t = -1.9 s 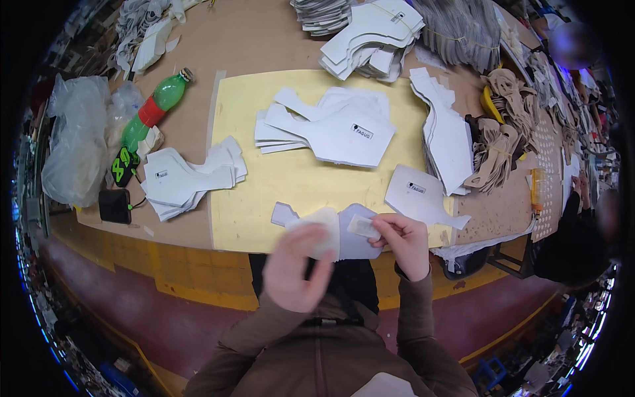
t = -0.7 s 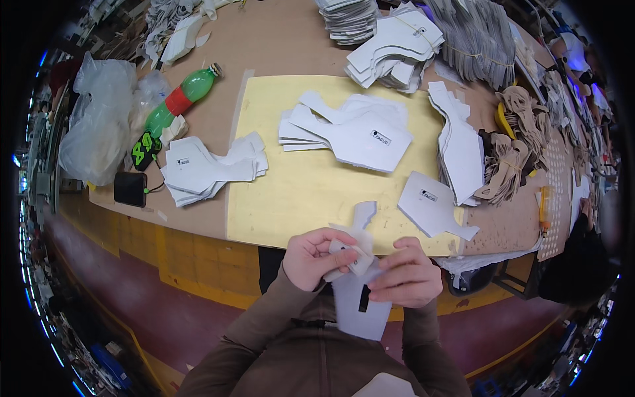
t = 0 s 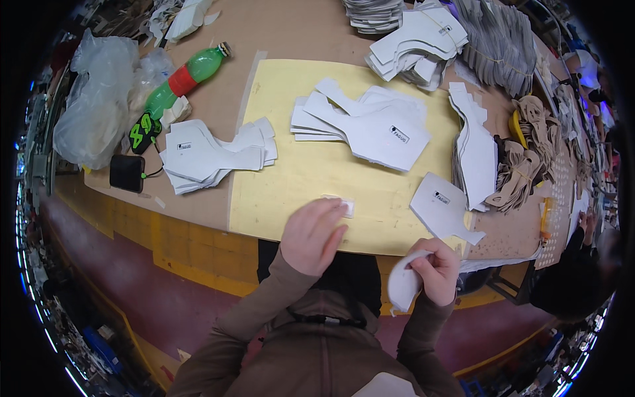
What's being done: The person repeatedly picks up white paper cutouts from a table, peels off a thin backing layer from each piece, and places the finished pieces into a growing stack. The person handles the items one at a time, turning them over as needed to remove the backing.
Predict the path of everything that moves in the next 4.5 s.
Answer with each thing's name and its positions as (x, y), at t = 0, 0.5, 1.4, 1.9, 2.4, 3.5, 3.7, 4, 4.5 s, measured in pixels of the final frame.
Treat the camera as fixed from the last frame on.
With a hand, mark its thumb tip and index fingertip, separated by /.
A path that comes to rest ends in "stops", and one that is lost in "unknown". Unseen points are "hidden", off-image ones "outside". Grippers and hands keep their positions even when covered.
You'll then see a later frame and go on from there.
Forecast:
white shoe-panel cutout with label window: (404, 282) (380, 254) (345, 231) stops
left hand: (341, 231)/(340, 197) (337, 246)/(349, 212) (315, 211)/(318, 204) (317, 215)/(317, 200) (318, 213)/(317, 200) (317, 213)/(316, 200) (317, 212)/(317, 201) (316, 214)/(318, 201) (315, 221)/(334, 212)
right hand: (412, 260)/(409, 253) (395, 238)/(393, 225) (365, 228)/(369, 201) (365, 219)/(369, 198) (364, 222)/(367, 211) stops

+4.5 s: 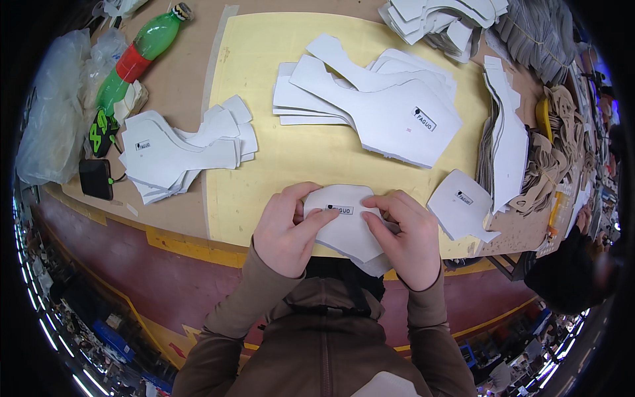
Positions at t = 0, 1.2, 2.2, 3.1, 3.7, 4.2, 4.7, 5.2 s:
left hand: (311, 218)/(335, 209) (315, 217)/(341, 208) (314, 217)/(314, 204) (316, 214)/(315, 195) (316, 218)/(315, 198) (310, 218)/(325, 197) (309, 226)/(328, 212) (307, 238)/(328, 218)
right hand: (370, 217)/(370, 205) (368, 216)/(370, 202) (356, 218)/(360, 210) (358, 222)/(350, 198) (362, 227)/(349, 198) (361, 226)/(347, 199) (359, 227)/(359, 203) (365, 235)/(355, 223)

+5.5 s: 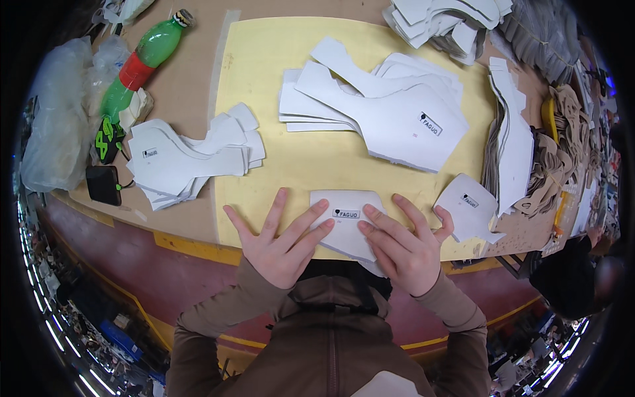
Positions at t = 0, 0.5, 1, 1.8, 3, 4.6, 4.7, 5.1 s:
white shoe-panel cutout with label window: (346, 230) (346, 228) (358, 237) (394, 267) (379, 256) (362, 223) (362, 224) (372, 223)
small FAGUO logo label: (346, 213) (346, 213) (357, 221) (397, 248) (383, 240) hidden hidden hidden
left hand: (304, 238)/(326, 223) (305, 234)/(311, 209) (326, 219)/(322, 192) (371, 251)/(385, 230) (359, 241)/(369, 223) (286, 222)/(293, 210) (301, 231)/(309, 220) (358, 236)/(367, 220)
right hand: (377, 239)/(367, 226) (383, 235)/(374, 217) (390, 227)/(397, 211) (427, 254)/(431, 248) (416, 250)/(419, 245) (392, 226)/(392, 216) (391, 225)/(393, 213) (396, 231)/(413, 199)

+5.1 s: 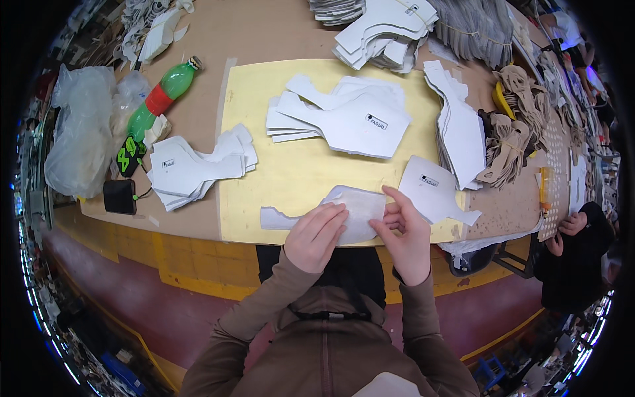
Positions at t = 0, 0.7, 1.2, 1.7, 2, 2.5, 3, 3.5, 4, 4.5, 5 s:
white shoe-panel cutout with label window: (349, 216) (346, 213) (346, 215) (342, 212) (341, 211) (338, 217) (355, 235) (358, 248) (319, 205) stops
white shoe-panel cutout with label window: (432, 191) (432, 191) (432, 191) (432, 191) (432, 191) (432, 191) (432, 191) (432, 191) (425, 190) (389, 237) (402, 217)
small FAGUO logo label: hidden hidden hidden hidden hidden (358, 212) (360, 225) (358, 238) (319, 196) stops
left hand: (339, 230)/(343, 212) (344, 231)/(341, 197) (349, 238)/(334, 191) (360, 257)/(362, 204) (355, 249)/(360, 200) (324, 226)/(330, 197) (334, 224)/(345, 214) (338, 224)/(349, 222) (283, 186)/(277, 166) (379, 246)/(381, 224) (351, 253)/(353, 213)
right hand: (373, 222)/(382, 191) (353, 251)/(359, 225) (355, 238)/(372, 200) (377, 256)/(382, 228) (393, 250)/(396, 230) (383, 238)/(375, 227) (382, 234)/(387, 240) (381, 244)/(391, 247) (446, 204)/(452, 200) (421, 239)/(426, 233) (430, 222)/(430, 219)

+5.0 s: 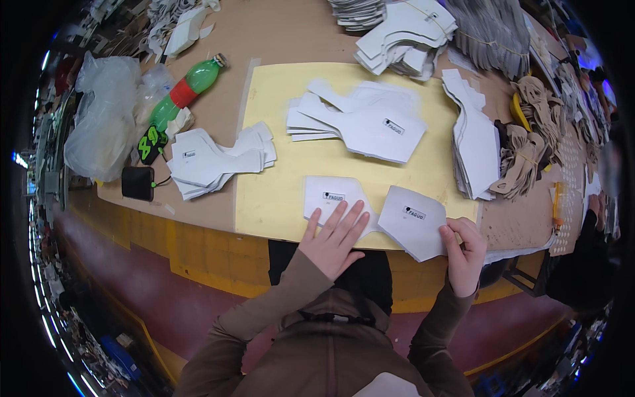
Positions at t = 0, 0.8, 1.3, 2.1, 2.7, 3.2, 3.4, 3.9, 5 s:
white shoe-panel cutout with label window: (332, 203) (343, 230) (348, 234) (353, 234) (354, 232) (352, 231) (332, 222) (274, 205) (274, 205)
white shoe-panel cutout with label window: (414, 222) (419, 196) (419, 196) (419, 196) (419, 196) (419, 196) (419, 196) (412, 206) (393, 212)
small FAGUO logo label: (333, 197) (340, 220) (348, 223) (355, 223) (355, 222) (354, 220) (328, 211) hidden (264, 196)
left hand: (362, 256)/(367, 215) (319, 229)/(298, 194) (340, 234)/(344, 223) (347, 233)/(352, 225) (353, 235)/(353, 220) (352, 232)/(353, 221) (324, 223)/(322, 213) (303, 214)/(286, 177) (364, 246)/(386, 229)
right hand: (441, 230)/(442, 227) (378, 235)/(383, 200) (361, 237)/(361, 231) (367, 236)/(363, 223) (365, 233)/(364, 222) (365, 235)/(363, 220) (385, 225)/(389, 205) (424, 209)/(435, 200) (394, 257)/(395, 238)

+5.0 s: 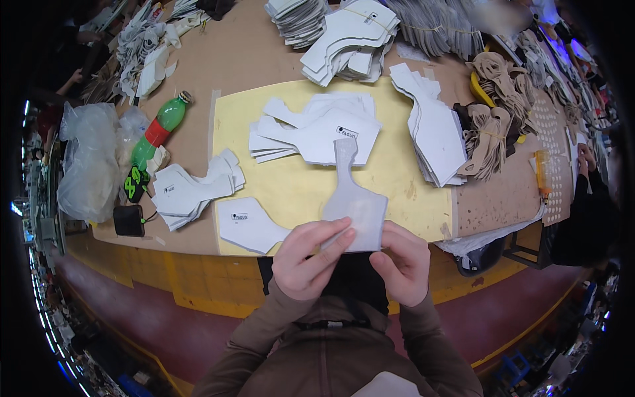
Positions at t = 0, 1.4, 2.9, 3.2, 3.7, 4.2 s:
white shoe-panel cutout with label window: (354, 214) (333, 207) (331, 202) stops
left hand: (335, 251)/(350, 231) (337, 258)/(339, 244) (325, 256)/(322, 246) (326, 256)/(324, 247) (337, 249)/(332, 241) (331, 247)/(327, 241)
right hand: (363, 256)/(360, 239) (347, 251)/(347, 252) (334, 252)/(333, 249) (335, 252)/(333, 248) (345, 242)/(346, 243) (342, 240)/(344, 243)

